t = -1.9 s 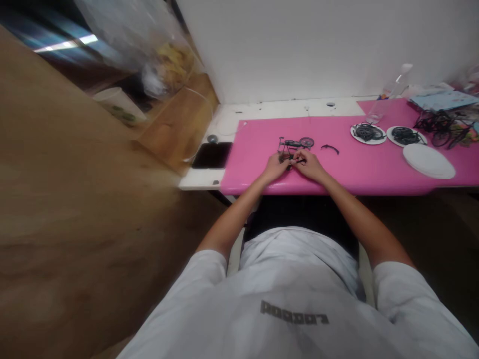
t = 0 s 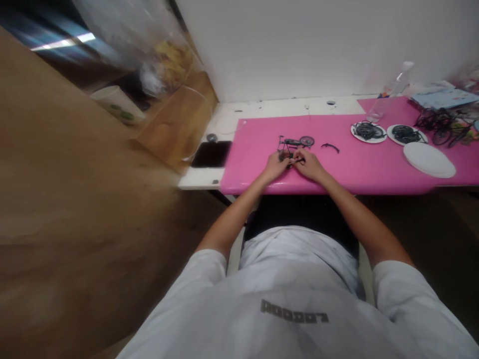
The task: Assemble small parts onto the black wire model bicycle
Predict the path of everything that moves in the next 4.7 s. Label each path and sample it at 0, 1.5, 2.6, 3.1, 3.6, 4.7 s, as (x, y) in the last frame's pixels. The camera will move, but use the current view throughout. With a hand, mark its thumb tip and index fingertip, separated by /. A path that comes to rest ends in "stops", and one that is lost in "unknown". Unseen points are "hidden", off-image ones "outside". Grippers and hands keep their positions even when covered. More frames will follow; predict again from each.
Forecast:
black wire model bicycle: (288, 151) (288, 151) (286, 149) (282, 147) (280, 147) (278, 145)
small black screwdriver: (299, 161) (299, 161) (301, 158) (316, 153) (316, 155) hidden
left hand: (290, 160)/(294, 155) (290, 159)/(293, 155) (294, 160)/(293, 153) (294, 157)/(290, 150) (292, 155)/(288, 149) (291, 157)/(286, 148)
right hand: (291, 162)/(295, 160) (291, 163)/(294, 160) (290, 155)/(296, 156) (314, 135)/(313, 143) (311, 138)/(306, 145) (297, 165)/(292, 168)

